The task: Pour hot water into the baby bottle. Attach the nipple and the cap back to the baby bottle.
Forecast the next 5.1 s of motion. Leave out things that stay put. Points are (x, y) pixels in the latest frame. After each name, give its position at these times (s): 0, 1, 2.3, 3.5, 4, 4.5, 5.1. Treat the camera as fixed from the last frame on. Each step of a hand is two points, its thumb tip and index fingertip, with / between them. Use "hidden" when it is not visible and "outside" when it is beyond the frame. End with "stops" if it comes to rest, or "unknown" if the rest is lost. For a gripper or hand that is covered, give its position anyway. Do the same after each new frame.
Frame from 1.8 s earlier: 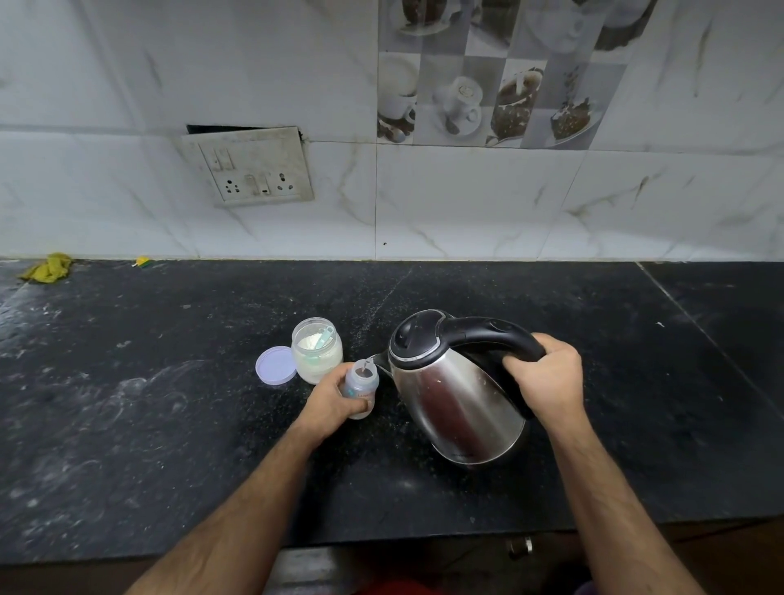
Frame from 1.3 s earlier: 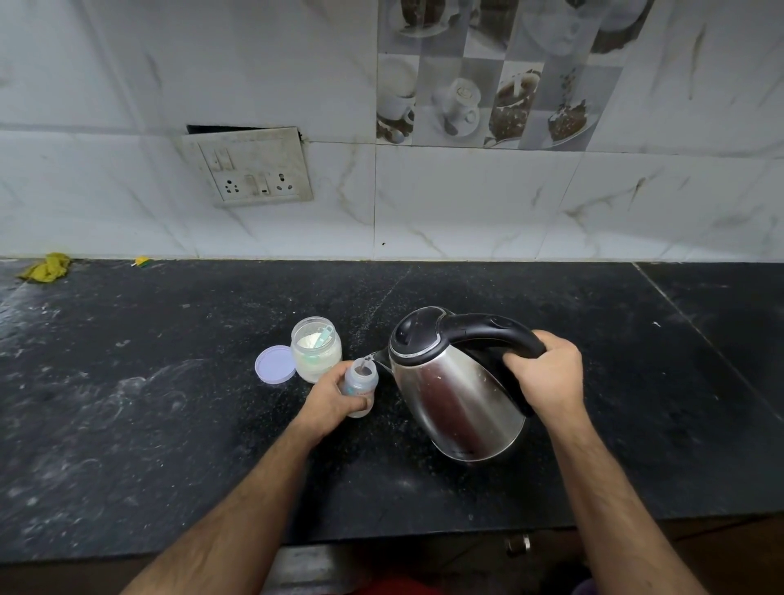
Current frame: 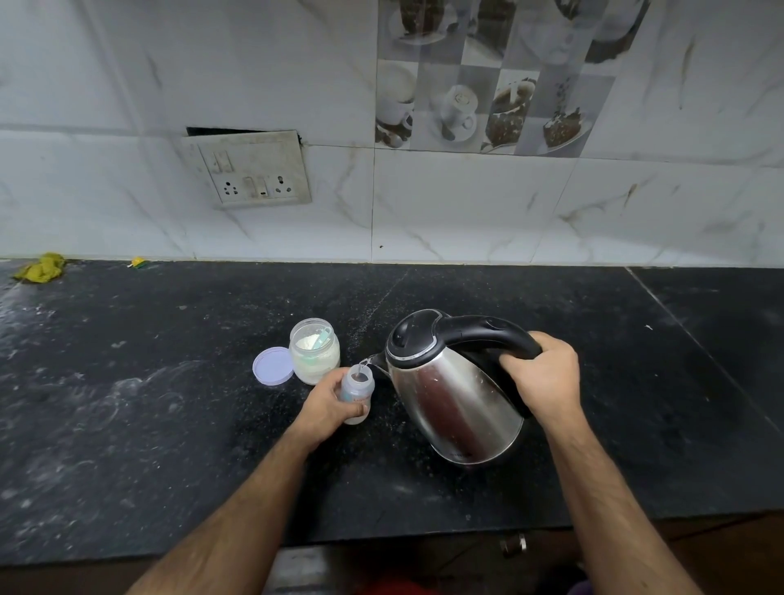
stainless steel electric kettle: (451, 390) (448, 387) (443, 388) (432, 265) (410, 271) (403, 275) (404, 278)
translucent baby bottle: (356, 393) (355, 394) (366, 385) (387, 385) (382, 393) stops
left hand: (365, 415)/(361, 380) (365, 416)/(360, 381) (377, 407)/(373, 370) (401, 403)/(392, 370) (390, 416)/(385, 381) stops
right hand: (505, 359)/(507, 358) (503, 356)/(502, 354) (503, 363)/(503, 362) (479, 265)/(490, 252) (448, 274)/(455, 258) (442, 281)/(446, 265) (459, 283)/(471, 269)

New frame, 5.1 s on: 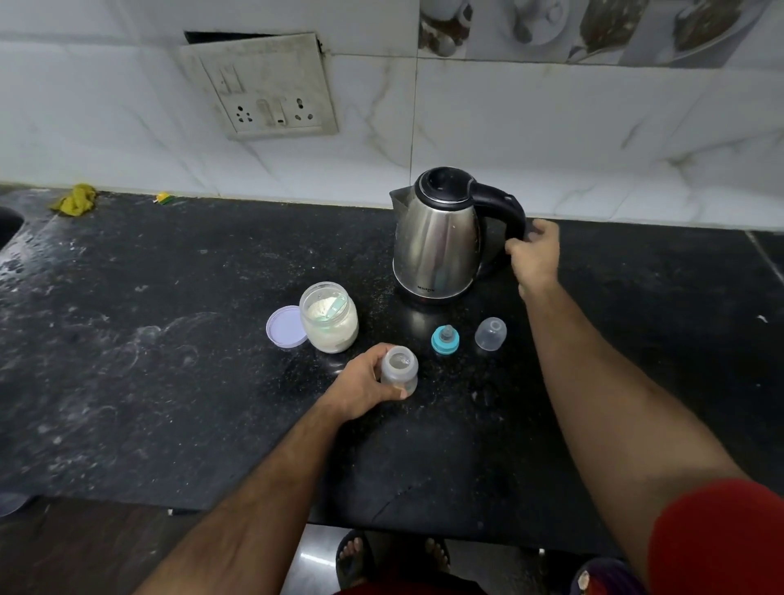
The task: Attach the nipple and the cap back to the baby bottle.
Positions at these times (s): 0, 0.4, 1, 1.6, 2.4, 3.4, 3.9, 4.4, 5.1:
translucent baby bottle: (398, 371) (397, 372) (393, 376) (392, 411) (388, 420) stops
nipple with turquoise ring: (445, 339) (445, 339) (445, 338) (431, 391) (390, 403) (382, 400) (390, 404) stops
left hand: (403, 399)/(403, 359) (401, 400)/(405, 360) (400, 408)/(401, 365) (394, 442)/(398, 398) stops
right hand: (508, 248)/(528, 229) (471, 349)/(466, 338) (432, 343)/(452, 333) (423, 404)/(434, 369) (386, 421)/(384, 391) (377, 408)/(399, 399) (378, 425)/(396, 405) (383, 429)/(382, 396) (375, 429)/(384, 397)

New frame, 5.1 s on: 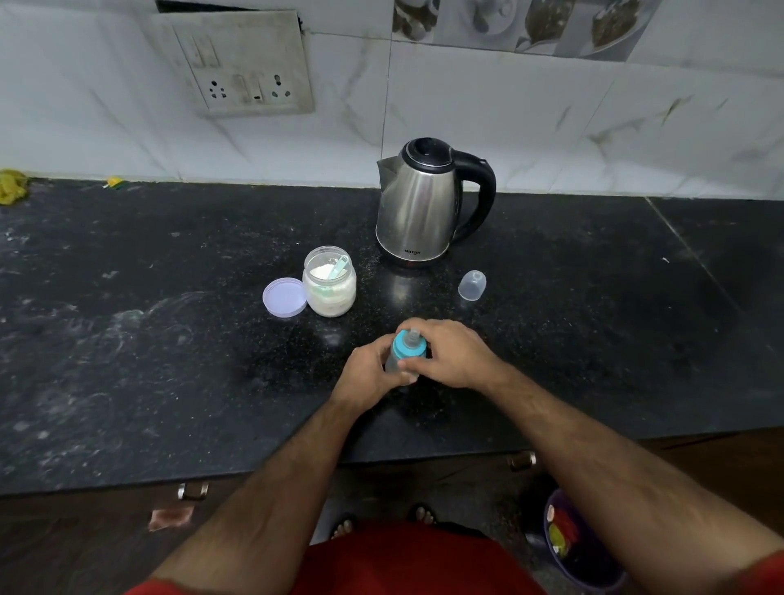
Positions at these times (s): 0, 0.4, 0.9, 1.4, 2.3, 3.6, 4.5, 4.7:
translucent baby bottle: (402, 364) (401, 363) (397, 365) (401, 365) (401, 357) (408, 344) (404, 355) (403, 355)
nipple with turquoise ring: (410, 343) (410, 344) (410, 344) (410, 343) (407, 334) (409, 323) (410, 334) (411, 334)
clear plastic bottle cap: (472, 285) (472, 285) (472, 285) (472, 285) (472, 285) (473, 279) (415, 324) (415, 324)
left hand: (414, 381)/(410, 347) (416, 382)/(411, 346) (410, 373)/(412, 343) (417, 381)/(410, 345) (415, 374)/(406, 334) (418, 358)/(404, 319) (413, 368)/(406, 331) (412, 368)/(406, 333)
right hand: (398, 364)/(400, 338) (401, 369)/(402, 332) (393, 353)/(407, 329) (397, 362)/(397, 339) (412, 343)/(426, 306) (467, 290)/(482, 271) (412, 345)/(412, 307) (411, 344)/(413, 306)

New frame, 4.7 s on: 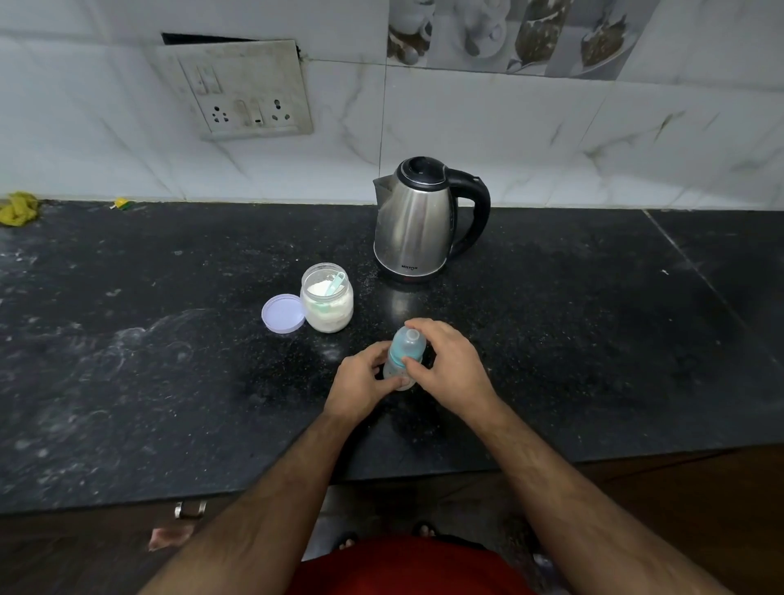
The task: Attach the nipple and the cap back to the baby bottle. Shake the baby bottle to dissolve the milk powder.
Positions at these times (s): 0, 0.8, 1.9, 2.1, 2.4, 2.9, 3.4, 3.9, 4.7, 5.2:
translucent baby bottle: (399, 371) (400, 372) (444, 382) (462, 390) (494, 367) (519, 332) (495, 350) (500, 381) (521, 357) (505, 408)
nipple with turquoise ring: (407, 350) (406, 349) (455, 344) (476, 347) (525, 318) (575, 286) (548, 294) (534, 315) (571, 310) (529, 342)
clear plastic bottle cap: (409, 340) (408, 342) (467, 330) (490, 332) (547, 305) (602, 274) (575, 283) (559, 299) (600, 297) (556, 323)
left hand: (408, 384)/(402, 348) (406, 387)/(403, 350) (384, 426)/(354, 380) (398, 414)/(366, 364) (402, 415)/(371, 369) (395, 412)/(368, 371) stops
right hand: (406, 360)/(407, 322) (407, 364)/(406, 320) (436, 378)/(451, 334) (458, 375)/(497, 308) (512, 345)/(556, 284) (562, 310)/(591, 263) (530, 326)/(561, 271) (525, 352)/(544, 279) (550, 342)/(579, 285) (524, 381)/(539, 298)

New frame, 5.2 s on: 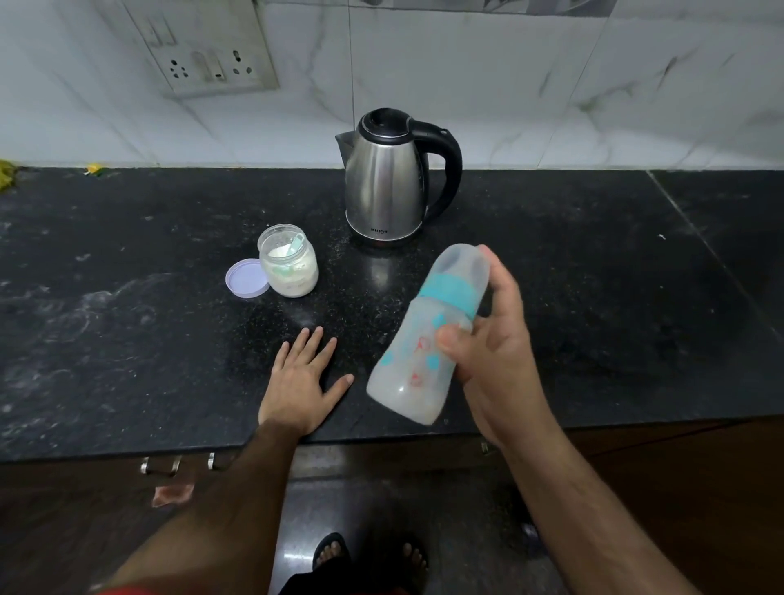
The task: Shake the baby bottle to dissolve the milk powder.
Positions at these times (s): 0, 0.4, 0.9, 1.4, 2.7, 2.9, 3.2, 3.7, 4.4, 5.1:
translucent baby bottle: (420, 362) (434, 342) (461, 306) (426, 357) (442, 326) (454, 325) (443, 339) (453, 311) (444, 321) (417, 326)
nipple with turquoise ring: (450, 292) (474, 275) (518, 258) (463, 285) (490, 263) (504, 262) (485, 268) (509, 255) (500, 260) (461, 253)
clear plastic bottle cap: (462, 265) (489, 251) (535, 243) (476, 259) (507, 245) (520, 243) (501, 244) (527, 236) (516, 242) (477, 230)
right hand: (433, 331)/(470, 246) (448, 312)/(492, 237) (492, 285)/(520, 234) (443, 320)/(483, 245) (472, 294)/(503, 235) (484, 287)/(511, 237) (467, 297)/(500, 232) (487, 285)/(514, 231) (474, 286)/(505, 233) (439, 285)/(471, 221)

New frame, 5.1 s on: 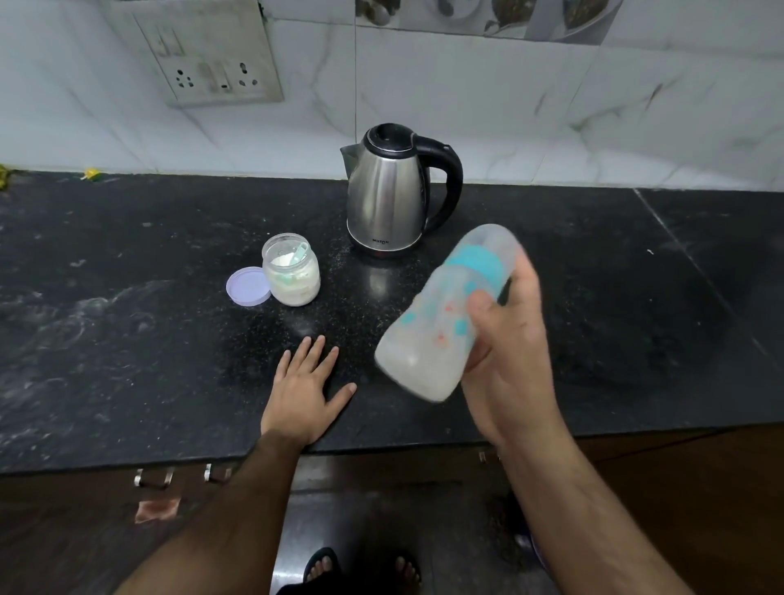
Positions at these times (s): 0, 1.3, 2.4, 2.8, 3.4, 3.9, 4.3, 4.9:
translucent baby bottle: (432, 335) (461, 327) (444, 360) (440, 366) (441, 350) (449, 354) (429, 340) (400, 241)
nipple with turquoise ring: (477, 265) (522, 270) (484, 288) (477, 290) (487, 283) (491, 289) (461, 280) (426, 157)
clear plastic bottle cap: (492, 243) (542, 253) (497, 264) (492, 262) (502, 260) (510, 263) (476, 251) (437, 107)
left hand: (351, 382)/(333, 344) (351, 382)/(333, 344) (351, 382)/(332, 344) (350, 381)/(332, 345) (351, 382)/(333, 345) (352, 382)/(332, 344) (349, 338)/(350, 323) (380, 203)/(392, 169)
right hand: (458, 295)/(483, 234) (497, 299)/(525, 247) (471, 320)/(503, 250) (466, 324)/(494, 246) (476, 316)/(509, 248) (473, 329)/(529, 243) (440, 323)/(450, 273) (400, 231)/(417, 149)

